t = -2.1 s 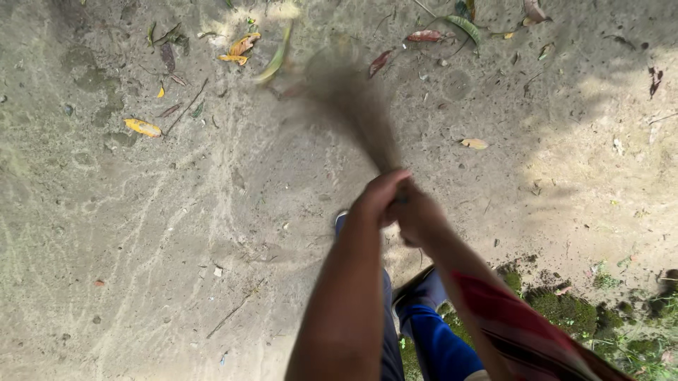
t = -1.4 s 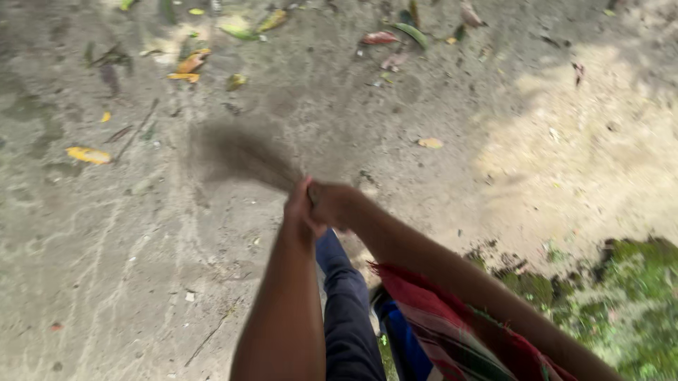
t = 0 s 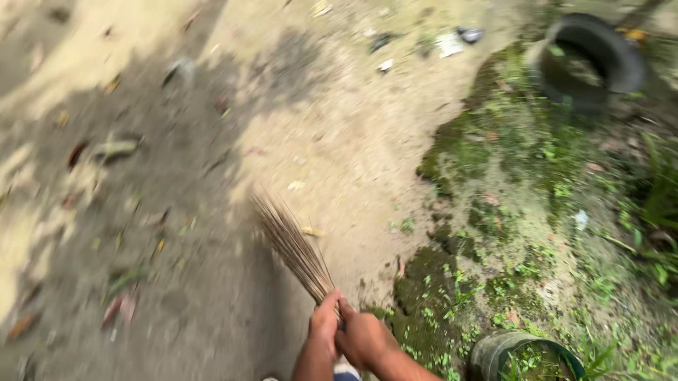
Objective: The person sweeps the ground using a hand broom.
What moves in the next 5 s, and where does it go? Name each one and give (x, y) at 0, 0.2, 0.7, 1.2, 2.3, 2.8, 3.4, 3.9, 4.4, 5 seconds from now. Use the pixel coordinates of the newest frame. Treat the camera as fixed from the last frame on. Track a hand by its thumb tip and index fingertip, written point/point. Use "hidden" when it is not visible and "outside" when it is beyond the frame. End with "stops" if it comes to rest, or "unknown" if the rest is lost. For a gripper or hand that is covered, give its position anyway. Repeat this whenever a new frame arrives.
straw hand broom: (302, 259) (317, 268) (349, 198) (288, 223) (340, 103) (319, 147) (272, 130) (357, 47) (293, 67) (347, 19)
yellow-orange fallen leaf: (310, 231) (310, 231) (385, 184) (395, 181) stops
left hand: (336, 291)/(344, 302) (362, 280)/(370, 293) (363, 243)/(365, 253) (327, 250)/(337, 262) (364, 142)/(371, 153) (350, 171)/(356, 178) (303, 150)/(311, 157) (369, 90)/(369, 99) (317, 92)/(326, 104) (362, 59)/(366, 64)
right hand: (339, 335)/(343, 303) (369, 326)/(367, 292) (360, 275)/(376, 251) (324, 270)/(324, 263) (373, 157)/(372, 145) (362, 177)/(362, 180) (324, 146)/(313, 140) (365, 76)/(373, 78) (328, 76)/(325, 82) (376, 30)/(374, 34)

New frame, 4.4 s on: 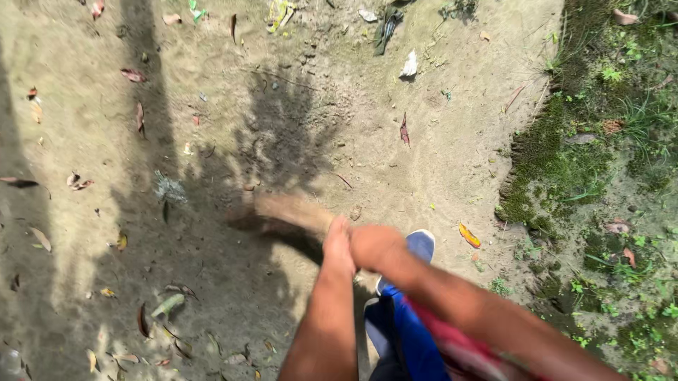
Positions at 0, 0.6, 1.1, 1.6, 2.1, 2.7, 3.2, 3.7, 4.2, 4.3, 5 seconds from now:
straw hand broom: (299, 215) (344, 120) (456, 39) (432, 253) (409, 52) (357, 42) (456, 113) (532, 27) outside outside outside
yellow-orange fallen leaf: (469, 236) (469, 236) (469, 236) (469, 236) outside outside stops
left hand: (340, 214)/(355, 214) (385, 148)/(395, 158) (451, 100)/(440, 102) (398, 262)/(399, 269) (386, 100)/(386, 126) (334, 89)/(336, 114) (417, 121)/(404, 135) (472, 57)/(465, 79) outside/(517, 5) (551, 13)/(538, 44) outside
right hand: (356, 249)/(351, 238) (407, 172)/(401, 150) (421, 135)/(429, 129) (405, 232)/(391, 231) (385, 98)/(383, 94) (329, 83)/(327, 80) (421, 100)/(399, 107) (487, 34)/(477, 47) outside outside outside

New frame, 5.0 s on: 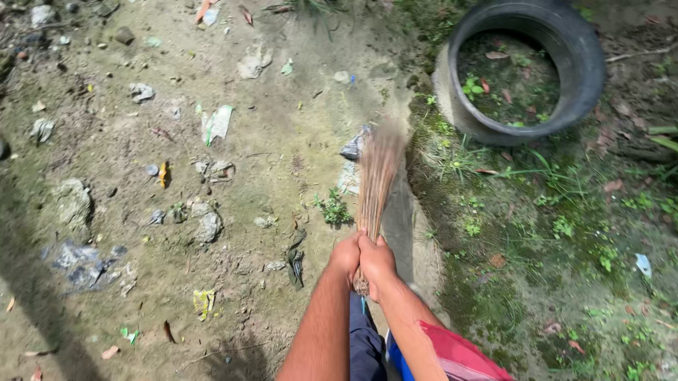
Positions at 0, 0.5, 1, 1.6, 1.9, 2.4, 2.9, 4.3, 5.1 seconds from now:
straw hand broom: (374, 196) (231, 188) (306, 219) (331, 180) (300, 97) (249, 350) (150, 250) (169, 104) (113, 87)
left hand: (356, 226)/(366, 232) (297, 233)/(315, 215) (343, 219)/(358, 208) (375, 175)/(388, 150) (343, 137)/(362, 122) (287, 336)/(291, 306) (219, 273)/(238, 248) (200, 119)/(222, 113) (150, 104)/(173, 95)
right hand: (359, 234)/(361, 225) (310, 238)/(303, 208) (352, 222)/(356, 211) (381, 171)/(375, 159) (348, 139)/(354, 110) (276, 338)/(272, 318) (211, 285)/(215, 248) (194, 118)/(211, 101) (137, 100)/(158, 99)

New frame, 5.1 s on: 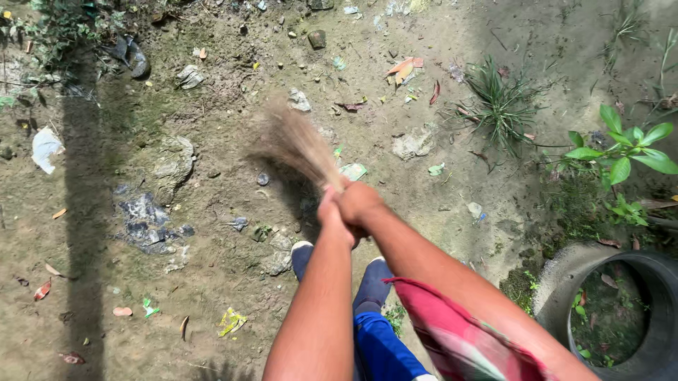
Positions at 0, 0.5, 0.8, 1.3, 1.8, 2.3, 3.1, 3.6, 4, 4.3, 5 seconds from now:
straw hand broom: (309, 153) (242, 132) (268, 146) (256, 138) (384, 130) (189, 150) (221, 74) (333, 50) (282, 18) (316, 20) (409, 20)
left hand: (330, 187)/(352, 186) (273, 176)/(296, 165) (285, 177)/(309, 176) (281, 201)/(304, 201) (387, 169)/(405, 175) (247, 193)/(273, 180) (252, 136)/(280, 135) (327, 98)/(343, 112) (304, 83)/(326, 86) (323, 70)/(343, 81) (388, 66)/(395, 89)
right hand: (331, 194)/(339, 187) (283, 188)/(293, 166) (286, 181)/(304, 172) (289, 211)/(303, 188) (383, 181)/(390, 176) (264, 198)/(265, 175) (265, 147)/(277, 127) (327, 93)/(345, 96) (314, 78)/(323, 72) (331, 61)/(343, 63) (400, 60)/(408, 65)

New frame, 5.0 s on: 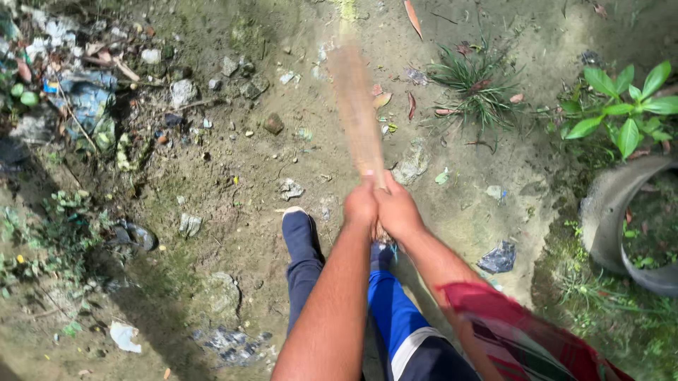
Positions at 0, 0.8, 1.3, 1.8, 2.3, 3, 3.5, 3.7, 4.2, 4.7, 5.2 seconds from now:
straw hand broom: (362, 127) (283, 56) (447, 176) (403, 69) (441, 91) (366, 158) (394, 84) (386, 90) (477, 46) outside outside
left hand: (365, 176)/(380, 185) (292, 123)/(302, 144) (423, 192)/(409, 194) (388, 130)/(387, 145) (421, 130)/(417, 149) (338, 165)/(322, 179) (358, 119)/(346, 139) (363, 117)/(349, 133) (437, 91)/(426, 114) (358, 23)/(363, 55) (460, 14)/(443, 40)
right hand: (378, 187)/(383, 171) (302, 137)/(312, 126) (420, 188)/(404, 189) (386, 148)/(391, 134) (431, 130)/(429, 129) (336, 172)/(318, 174) (356, 123)/(353, 117) (363, 109)/(357, 118) (446, 97)/(443, 90) (377, 6)/(382, 13) (474, 1)/(463, 14)

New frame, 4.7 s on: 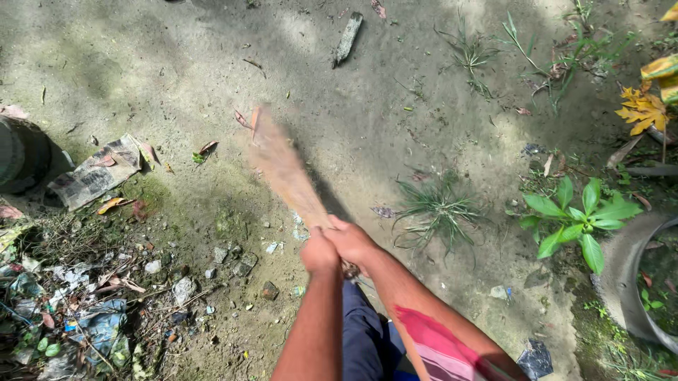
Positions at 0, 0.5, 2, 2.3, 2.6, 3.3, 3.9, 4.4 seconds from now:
straw hand broom: (291, 180) (429, 167) (235, 152) (237, 308) (262, 185) (242, 162) (136, 206) (114, 74)
left hand: (315, 228)/(327, 243) (399, 190)/(393, 206) (297, 159)/(303, 159) (282, 268)/(297, 253) (316, 166)/(330, 170) (288, 136)/(305, 131) (191, 171)/(209, 169) (189, 106)/(200, 106)
right hand: (324, 229)/(332, 216) (404, 191)/(401, 193) (308, 183)/(300, 163) (303, 272)/(295, 262) (314, 192)/(318, 181) (290, 140)/(287, 141) (197, 179)/(196, 172) (166, 123)/(178, 95)

